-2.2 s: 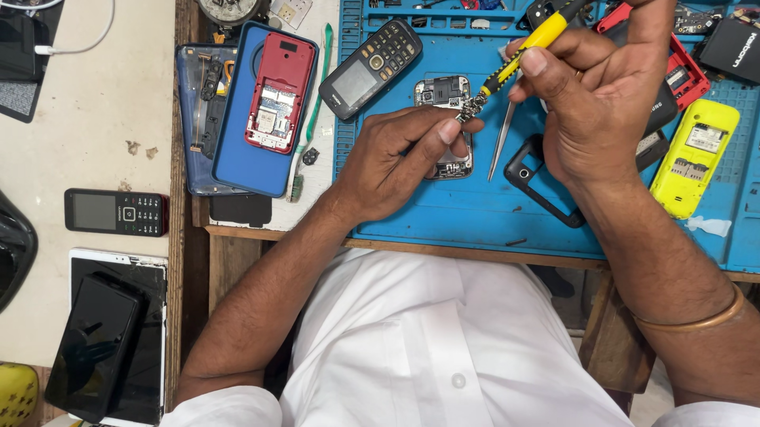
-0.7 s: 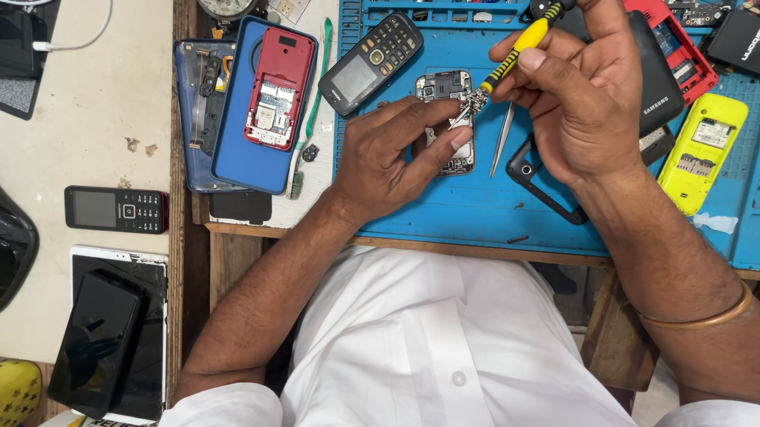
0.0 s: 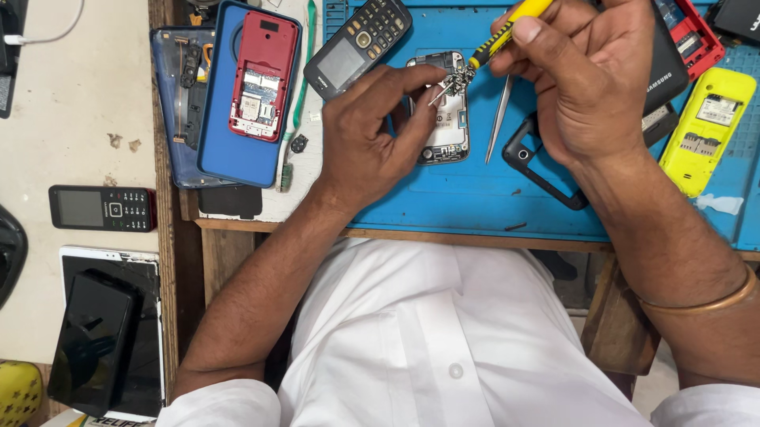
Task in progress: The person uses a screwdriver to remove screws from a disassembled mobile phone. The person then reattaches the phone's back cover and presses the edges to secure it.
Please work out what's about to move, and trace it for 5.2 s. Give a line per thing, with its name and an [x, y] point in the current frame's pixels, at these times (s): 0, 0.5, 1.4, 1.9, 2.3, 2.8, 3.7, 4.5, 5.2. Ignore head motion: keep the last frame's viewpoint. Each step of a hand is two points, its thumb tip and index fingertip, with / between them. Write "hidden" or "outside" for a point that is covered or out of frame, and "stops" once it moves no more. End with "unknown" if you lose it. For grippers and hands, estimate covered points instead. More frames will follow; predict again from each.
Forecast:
yellow and black screwdriver: [526, 13] [535, 5] [534, 10] [534, 12] [536, 24] [538, 20] [536, 11] [508, 13] [524, 12]
left hand: [436, 94]/[439, 72] [426, 96]/[441, 76] [435, 97]/[442, 77] [438, 100]/[438, 77] [441, 99]/[436, 82] [435, 91]/[431, 79] [441, 104]/[440, 73] [405, 82]/[405, 58] [413, 92]/[417, 64]
right hand: [523, 24]/[529, 13] [532, 19]/outside [525, 23]/outside [525, 22]/outside [524, 51]/outside [526, 39]/outside [534, 25]/outside [518, 25]/[523, 2] [543, 20]/outside

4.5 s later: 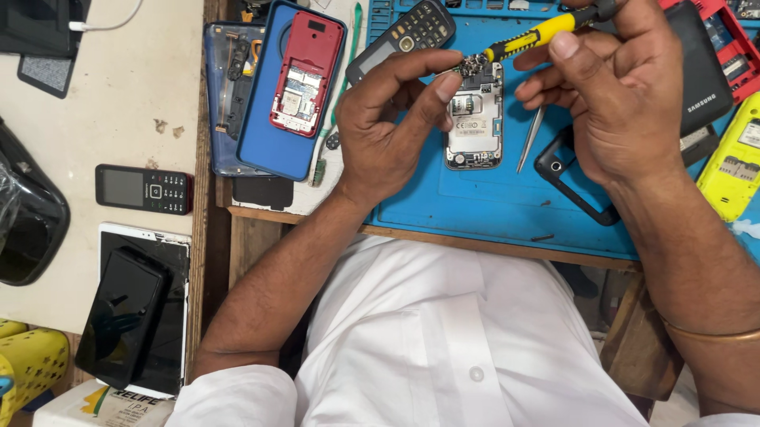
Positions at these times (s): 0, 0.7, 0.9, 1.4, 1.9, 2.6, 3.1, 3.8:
yellow and black screwdriver: [552, 28] [568, 28] [566, 34] [559, 47] [567, 42] [570, 39] [565, 42] [561, 43]
left hand: [449, 90]/[450, 67] [455, 99]/[461, 73] [450, 94]/[455, 65] [440, 85]/[448, 59] [457, 103]/[463, 73] [467, 111]/[467, 81] [450, 88]/[464, 71] [444, 83]/[460, 73]
right hand: [562, 40]/[568, 19] [587, 36]/outside [587, 35]/[595, 24] [582, 44]/[592, 42] [589, 38]/[595, 29] [586, 40]/[603, 7] [582, 39]/[597, 12] [579, 41]/[595, 17]

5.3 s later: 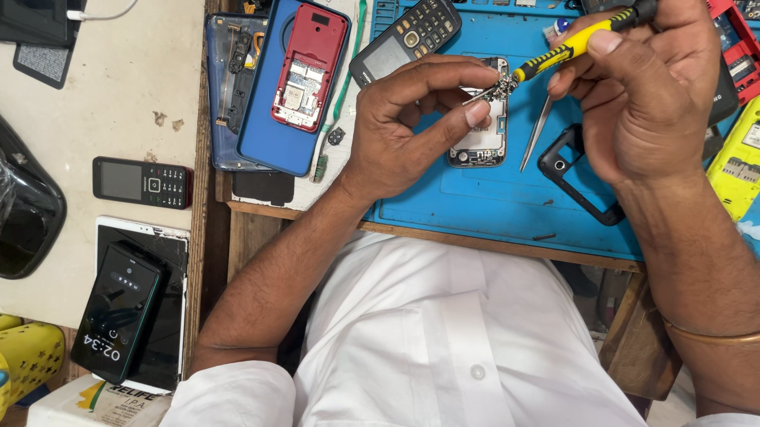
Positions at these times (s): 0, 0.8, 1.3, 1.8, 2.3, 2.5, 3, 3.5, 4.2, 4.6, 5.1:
yellow and black screwdriver: [581, 43] [582, 47] [576, 59] [573, 57] [573, 54] [571, 51] [563, 53] [567, 53] [564, 53] [559, 60] [562, 60]
left hand: [477, 114]/[486, 82] [464, 102]/[473, 74] [454, 91]/[468, 77] [447, 78]/[462, 83] [461, 90]/[468, 85] [466, 83]/[457, 53] [461, 82]/[455, 58] [452, 77]/[458, 55] [454, 77]/[456, 57] [450, 75]/[456, 64] [456, 79]/[458, 68]
right hand: [605, 42]/[612, 20] [605, 39]/[608, 51] [602, 47]/[607, 61] [602, 42]/[600, 57] [596, 35]/[590, 47] [594, 32]/[592, 48] [588, 36]/[588, 41] [589, 36]/[587, 38] [584, 36]/[589, 46] [580, 41]/[580, 45] [579, 35]/[579, 43]

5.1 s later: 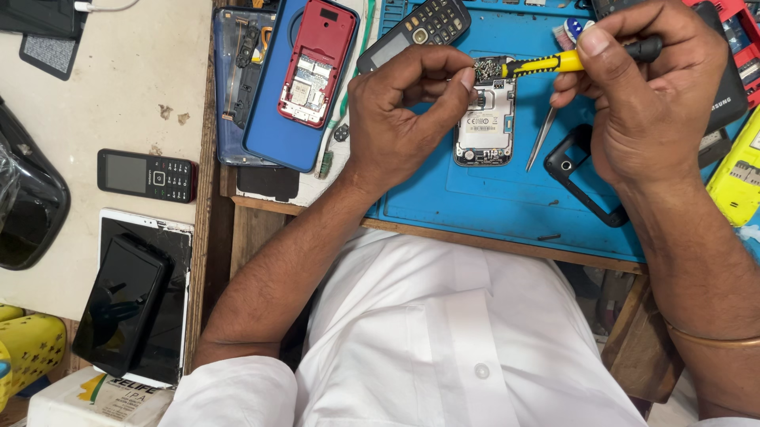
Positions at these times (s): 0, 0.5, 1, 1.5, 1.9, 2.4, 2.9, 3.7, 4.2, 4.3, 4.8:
yellow and black screwdriver: [571, 61] [573, 59] [572, 60] [574, 58] [597, 27] [649, 16] [648, 16] [646, 23] [640, 36] [638, 39] [633, 42]
left hand: [465, 77]/[467, 67] [456, 71]/[468, 61] [461, 76]/[467, 61] [453, 64]/[458, 56] [435, 59]/[427, 52] [464, 93]/[474, 55] [475, 102]/[477, 57] [475, 106]/[479, 59] [476, 104]/[481, 66] stops
right hand: [589, 36]/[589, 44] [592, 36]/[588, 41] [592, 39]/[589, 42] [595, 39]/[594, 44] [622, 31]/[626, 46] [691, 20]/[654, 32] [685, 30]/[658, 28] [679, 43]/[657, 39] [670, 54]/[656, 42] [669, 56]/[654, 44] [665, 62]/[658, 48]

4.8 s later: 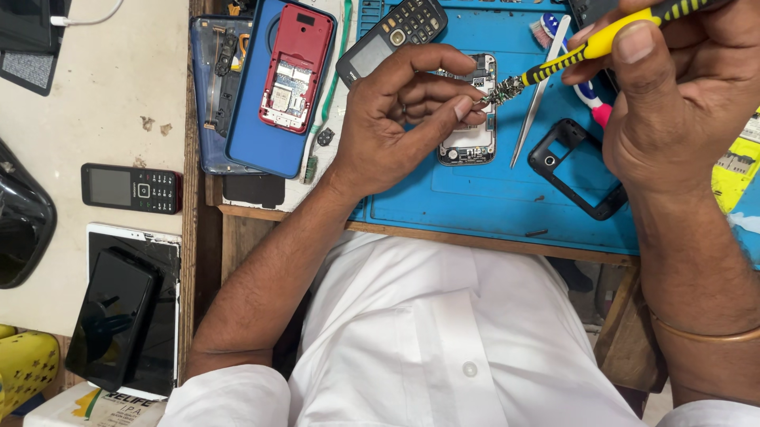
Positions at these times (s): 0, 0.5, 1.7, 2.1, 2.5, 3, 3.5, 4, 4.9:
yellow and black screwdriver: [608, 40] [610, 42] [604, 40] [598, 43] [597, 31] [579, 41] [609, 28] [602, 42] [577, 55]
left hand: [459, 104]/[465, 67] [459, 104]/[464, 76] [451, 95]/[452, 68] [448, 95]/[447, 66] [453, 100]/[451, 68] [448, 94]/[448, 68] [431, 64]/[425, 40] [421, 49]/[435, 29] [422, 54]/[432, 34]
right hand: [639, 59]/[633, 45] [639, 56]/[639, 40] [629, 45]/[636, 25] [615, 40]/[626, 17] [610, 29]/[617, 14] [591, 38]/[607, 17] [625, 37]/outside [619, 46]/[675, 0] [594, 62]/[647, 17]

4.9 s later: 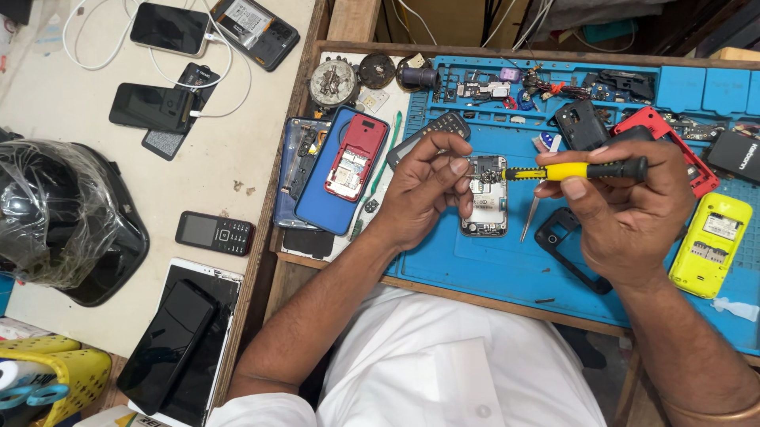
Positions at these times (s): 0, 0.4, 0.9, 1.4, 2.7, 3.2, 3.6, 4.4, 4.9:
yellow and black screwdriver: [563, 172] [559, 172] [569, 171] [577, 167] [545, 205] [542, 208] [541, 208] [533, 200] [527, 203]
left hand: [459, 164]/[466, 153] [458, 164]/[463, 153] [457, 163]/[468, 154] [473, 179]/[479, 161] [489, 245]/[486, 225] [488, 246]/[486, 227] [485, 246]/[494, 227] stops
right hand: [574, 177]/[604, 154] [571, 179]/[601, 157] [579, 175]/[612, 150] [583, 166]/[616, 147] [540, 207]/[557, 185] [540, 211]/[553, 187] [537, 212]/[553, 189] [522, 216]/[551, 183] [512, 218]/[535, 177]

